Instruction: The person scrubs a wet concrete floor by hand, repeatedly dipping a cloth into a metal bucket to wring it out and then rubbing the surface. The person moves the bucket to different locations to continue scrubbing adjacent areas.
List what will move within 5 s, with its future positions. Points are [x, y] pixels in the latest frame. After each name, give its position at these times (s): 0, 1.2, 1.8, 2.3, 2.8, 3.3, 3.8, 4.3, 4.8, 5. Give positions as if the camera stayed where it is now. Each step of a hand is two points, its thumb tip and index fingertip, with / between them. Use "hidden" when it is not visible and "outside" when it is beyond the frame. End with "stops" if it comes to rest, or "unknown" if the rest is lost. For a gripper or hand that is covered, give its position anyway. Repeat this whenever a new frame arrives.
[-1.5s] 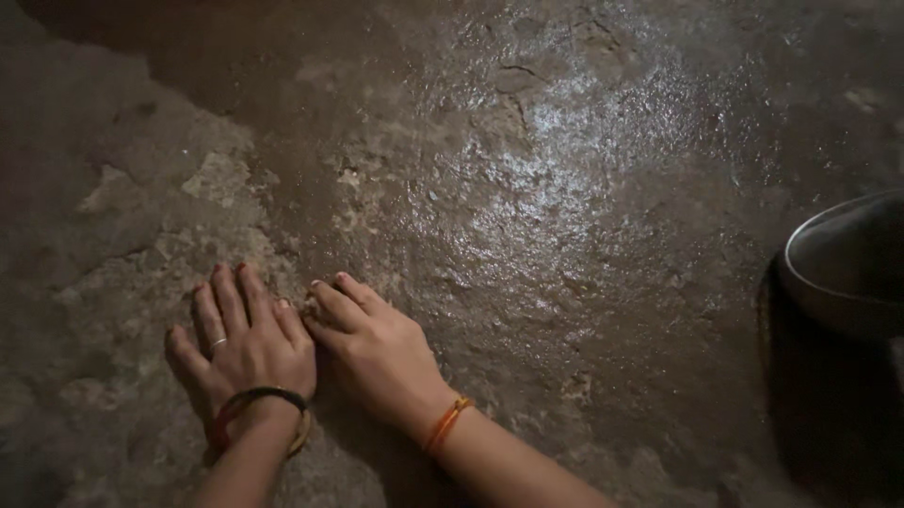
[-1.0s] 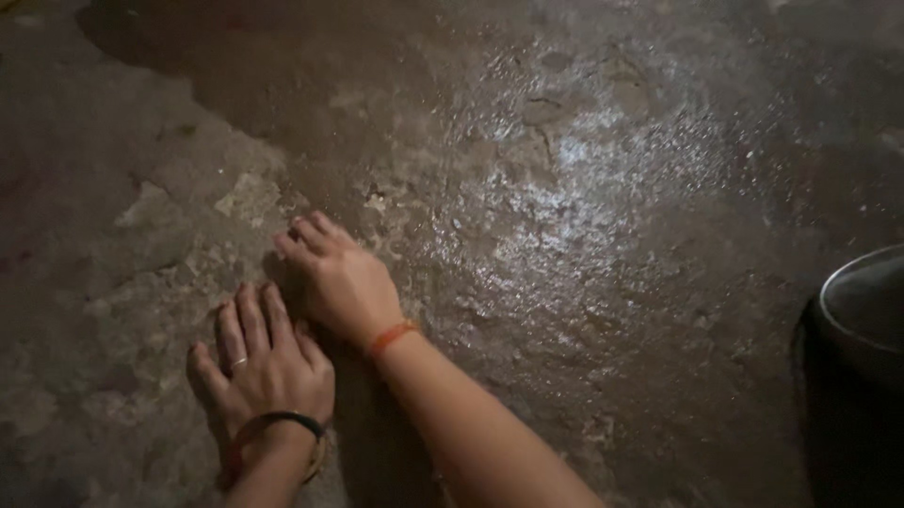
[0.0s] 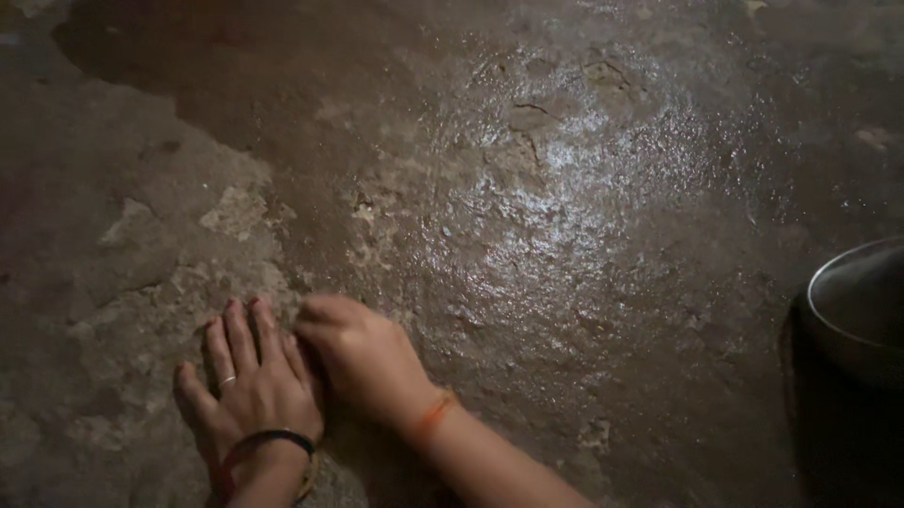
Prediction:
left hand: [289, 340]/[257, 298] [309, 354]/[270, 312] [305, 352]/[269, 306] [309, 348]/[266, 304] [308, 347]/[267, 303] [307, 345]/[270, 311] [302, 344]/[263, 302] stops
right hand: [310, 351]/[297, 329] [332, 376]/[334, 339] [328, 280]/[326, 259] [379, 248]/[365, 236] [413, 342]/[404, 334] [287, 247]/[288, 211] [365, 370]/[369, 356] [298, 228]/[287, 193] [354, 399]/[337, 348] [323, 359]/[308, 311]

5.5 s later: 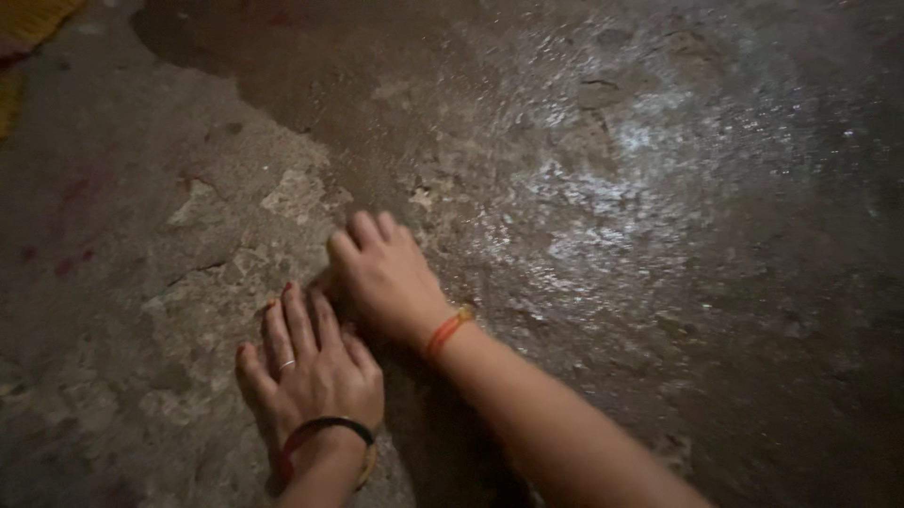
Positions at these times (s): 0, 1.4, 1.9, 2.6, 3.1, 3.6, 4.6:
small beige cloth rag: [333, 268] outside outside hidden hidden outside outside
left hand: [346, 335]/[312, 293] outside outside outside outside outside outside
right hand: [336, 280]/[346, 257] outside outside outside outside outside outside

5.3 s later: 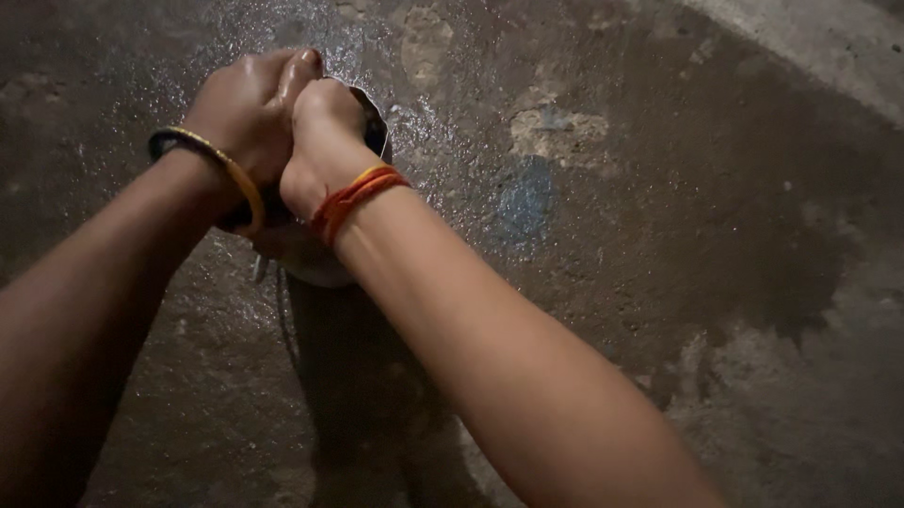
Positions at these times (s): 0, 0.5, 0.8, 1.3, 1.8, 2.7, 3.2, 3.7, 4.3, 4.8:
small beige cloth rag: [271, 188] [249, 232] [235, 259] [255, 186] [277, 103] outside outside outside outside outside
left hand: [308, 52]/[311, 84] [263, 48]/[269, 99] [252, 83]/[237, 92] [267, 78]/[248, 68] [242, 70]/[255, 87] outside outside outside outside outside
right hand: [313, 82]/[276, 94] [271, 96]/[226, 123] [259, 106]/[224, 98] [260, 119]/[253, 110] [186, 96]/[206, 103] outside outside outside outside outside

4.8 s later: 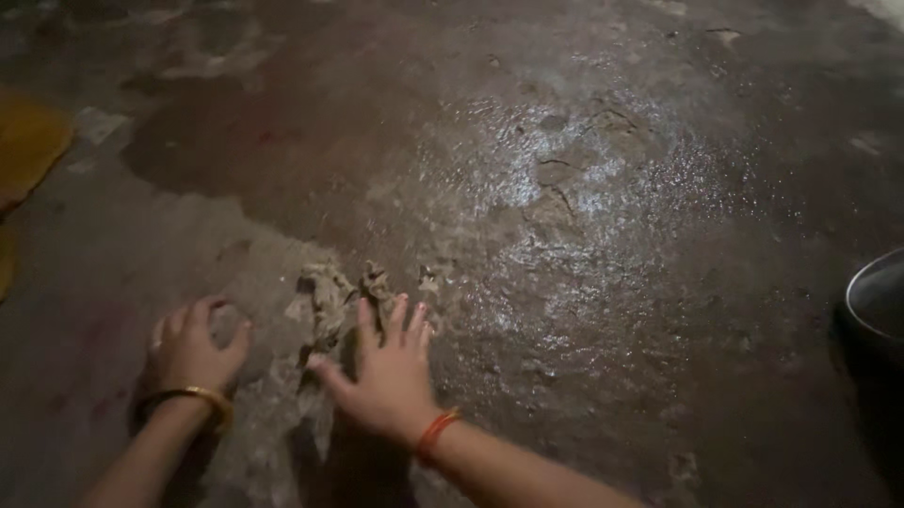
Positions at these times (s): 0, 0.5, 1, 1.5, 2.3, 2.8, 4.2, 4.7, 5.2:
small beige cloth rag: [342, 303] [328, 262] [330, 269] [307, 244] [277, 211] hidden hidden [355, 277] [435, 303]
left hand: [246, 326]/[222, 303] [284, 335]/[239, 314] [292, 340]/[247, 316] [293, 342]/[251, 313] [288, 352]/[246, 318] [264, 351]/[236, 318] [268, 357]/[239, 314] [257, 363]/[231, 330] [257, 353]/[231, 324]
right hand: [321, 362]/[368, 295] [318, 293]/[322, 256] [339, 335]/[320, 298] [331, 271]/[322, 228] [297, 226]/[272, 177] [296, 340]/[276, 312] [277, 276]/[273, 250] [363, 290]/[371, 262] [450, 301]/[450, 291]

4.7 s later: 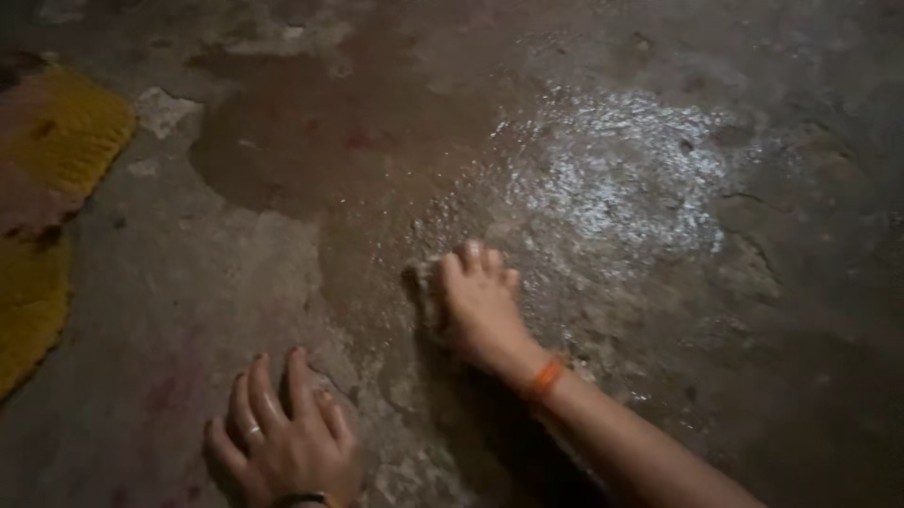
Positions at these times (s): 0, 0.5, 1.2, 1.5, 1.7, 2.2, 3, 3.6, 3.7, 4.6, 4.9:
small beige cloth rag: [429, 289] [522, 318] [318, 258] [308, 276] [317, 263] [313, 216] [308, 204] [297, 261] [308, 306] [285, 228] [298, 326]
left hand: [325, 393]/[294, 353] [325, 381]/[293, 345] [331, 386]/[307, 349] [224, 363]/[179, 356] [238, 350]/[195, 336] [267, 356]/[220, 334] [273, 358]/[218, 334] [270, 367]/[215, 339] [269, 368]/[216, 340] [275, 361]/[227, 337] [286, 354]/[240, 331]
right hand: [440, 304]/[447, 271] [541, 316]/[542, 305] [317, 270]/[325, 243] [314, 281]/[310, 247] [322, 251]/[323, 223] [312, 212]/[326, 185] [321, 203]/[317, 154] [278, 274]/[303, 237] [288, 325]/[312, 285] [296, 251]/[304, 202] [305, 345]/[311, 310]

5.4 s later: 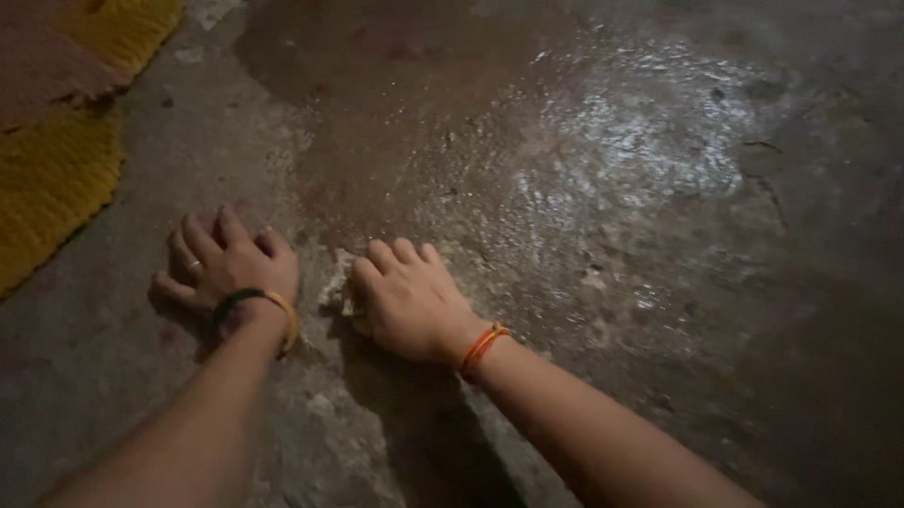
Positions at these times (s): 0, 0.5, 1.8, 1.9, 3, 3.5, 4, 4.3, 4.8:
small beige cloth rag: [343, 289] [372, 324] [677, 330] [660, 318] [569, 313] [566, 324] [484, 327] [555, 267] [435, 391]
left hand: [264, 232]/[222, 207] [321, 297]/[291, 248] [529, 353]/[482, 306] [528, 353]/[480, 306] [523, 348]/[486, 307] [330, 376]/[285, 364] [358, 384]/[303, 358] [357, 395]/[302, 363] [362, 392]/[308, 357]
right hand: [358, 324]/[361, 280] [370, 347]/[386, 305] [683, 347]/[694, 328] [668, 336]/[678, 320] [582, 340]/[580, 309] [589, 342]/[581, 312] [502, 329]/[510, 289] [561, 299]/[583, 262] [467, 403]/[448, 374]

